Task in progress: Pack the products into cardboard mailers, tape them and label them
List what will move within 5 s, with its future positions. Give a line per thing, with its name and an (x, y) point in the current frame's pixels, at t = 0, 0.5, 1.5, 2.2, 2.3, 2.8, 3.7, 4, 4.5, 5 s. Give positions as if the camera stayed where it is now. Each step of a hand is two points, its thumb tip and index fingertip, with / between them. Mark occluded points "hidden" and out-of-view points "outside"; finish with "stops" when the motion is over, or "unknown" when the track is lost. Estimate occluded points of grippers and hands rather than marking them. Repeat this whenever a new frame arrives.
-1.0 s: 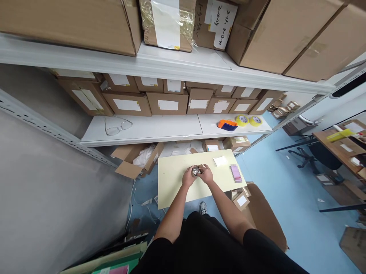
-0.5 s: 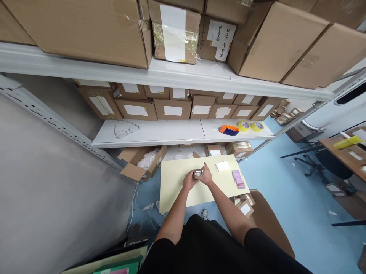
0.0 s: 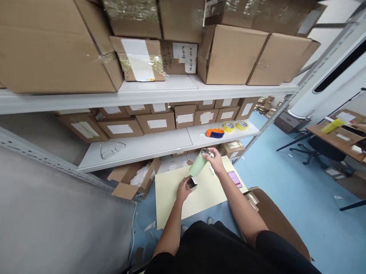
mint green tumbler: (200, 163) (208, 167) (225, 160) (215, 167) (213, 169) (189, 177) (192, 177) (193, 180) (191, 182) hidden
small product box: (191, 183) (199, 184) (199, 184) (199, 184) (199, 184) (195, 186) (194, 184) (195, 182) (193, 184) (190, 185)
left hand: (192, 190)/(189, 177) (208, 170)/(200, 159) (230, 156)/(214, 146) (217, 161)/(206, 151) (213, 162)/(204, 152) (190, 173)/(182, 162) (194, 182)/(190, 172) (196, 185)/(191, 177) (194, 182)/(189, 178) (189, 181)/(188, 179)
right hand: (204, 155)/(207, 151) (205, 157)/(209, 153) (229, 175)/(230, 153) (220, 181)/(219, 157) (217, 183)/(216, 158) (198, 187)/(196, 173) (198, 180)/(199, 181) (198, 181)/(200, 181) (197, 180)/(199, 182) (194, 187)/(193, 181)

